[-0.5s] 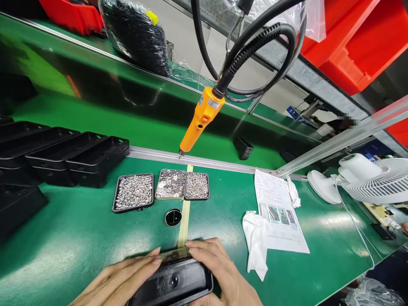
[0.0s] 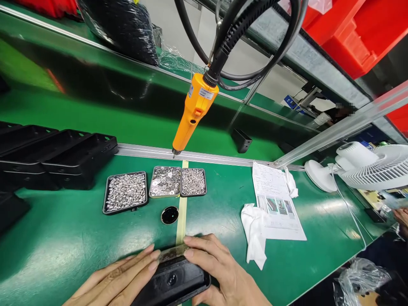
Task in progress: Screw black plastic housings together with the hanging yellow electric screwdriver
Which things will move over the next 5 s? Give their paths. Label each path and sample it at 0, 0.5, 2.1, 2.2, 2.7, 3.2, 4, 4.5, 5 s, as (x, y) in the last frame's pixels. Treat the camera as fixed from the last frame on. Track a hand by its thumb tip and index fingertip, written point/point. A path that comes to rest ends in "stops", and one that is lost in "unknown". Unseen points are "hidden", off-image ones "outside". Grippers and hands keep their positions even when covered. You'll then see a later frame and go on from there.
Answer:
yellow electric screwdriver: (193, 112) (193, 112) (227, 153) (225, 151) (223, 147) (222, 148) (206, 149) (209, 178) (196, 177)
small metal washer: hidden hidden (151, 273) (153, 273) (162, 275) (172, 278) stops
right hand: outside/(184, 251) (225, 216)/(216, 175) (205, 131)/(211, 131) (202, 129)/(208, 130) (200, 125)/(206, 124) (210, 125)/(208, 125) (170, 133)/(177, 118) (131, 159)/(146, 186) (109, 171)/(128, 186)

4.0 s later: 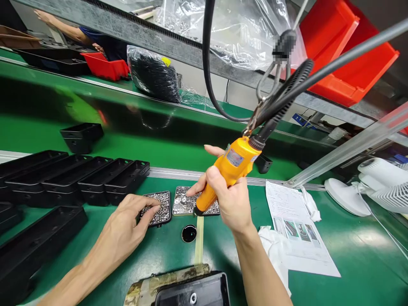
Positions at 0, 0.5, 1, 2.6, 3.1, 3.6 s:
yellow electric screwdriver: (224, 174) (229, 196) (219, 195) (207, 205) (204, 204) (232, 238)
small silver screw: hidden (174, 240) (173, 242) hidden hidden (157, 281)
left hand: (158, 208)/(159, 207) (174, 242)/(173, 245) (174, 245)/(176, 246) unknown
right hand: (201, 165)/(203, 152) (191, 185)/(187, 202) (175, 191)/(175, 202) (180, 198)/(189, 203) (178, 197)/(188, 202) (221, 209)/(217, 221)

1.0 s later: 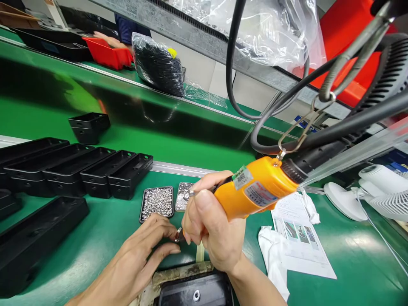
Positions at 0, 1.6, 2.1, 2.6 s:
yellow electric screwdriver: (237, 196) (217, 204) (215, 202) (266, 239)
small silver screw: (177, 238) hidden hidden (172, 282)
right hand: (192, 189)/(187, 199) (188, 195)/(196, 200) (187, 193)/(195, 199) (241, 210)/(237, 222)

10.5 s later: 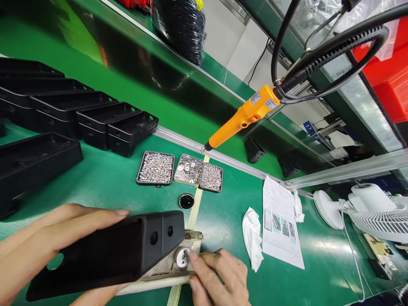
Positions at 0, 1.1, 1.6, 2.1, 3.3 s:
yellow electric screwdriver: (242, 118) (242, 118) (242, 118) (242, 118) (260, 135)
right hand: (198, 275)/(192, 253) (196, 289)/(204, 246) (196, 288)/(203, 246) (231, 241)/(226, 211) (245, 133)/(245, 133)

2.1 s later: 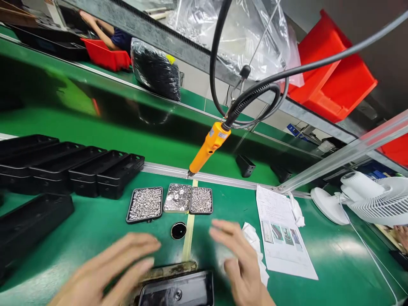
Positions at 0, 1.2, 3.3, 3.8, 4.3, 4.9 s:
yellow electric screwdriver: (208, 148) (224, 159) (224, 158) (222, 167) (228, 176) (212, 190)
left hand: (148, 254)/(155, 238) (175, 193)/(167, 204) unknown
right hand: (218, 262)/(210, 232) (212, 159)/(214, 159) (211, 159)/(210, 156) (203, 162)/(203, 157) (206, 164)/(205, 158) (191, 181)/(188, 189)

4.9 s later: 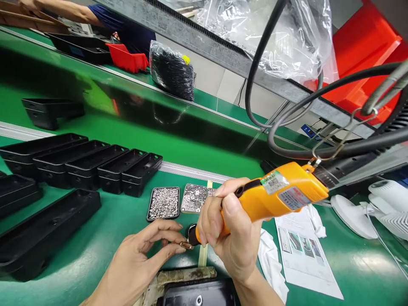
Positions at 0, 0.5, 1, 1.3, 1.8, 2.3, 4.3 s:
yellow electric screwdriver: (255, 202) (249, 207) (235, 216) (234, 215) (227, 215) (218, 217) (223, 202)
small silver screw: (185, 245) (186, 245) (185, 246) (185, 247) (184, 246) (184, 247) (174, 231)
left hand: (183, 240)/(180, 231) (183, 238)/(184, 232) (179, 239)/(186, 234) (179, 240)/(187, 234) (179, 242)/(191, 233) (177, 243)/(186, 229) unknown
right hand: (225, 188)/(221, 197) (227, 191)/(221, 199) (220, 198)/(209, 207) (220, 200)/(209, 209) (212, 200)/(201, 210) (201, 198)/(190, 209) (200, 191)/(206, 201)

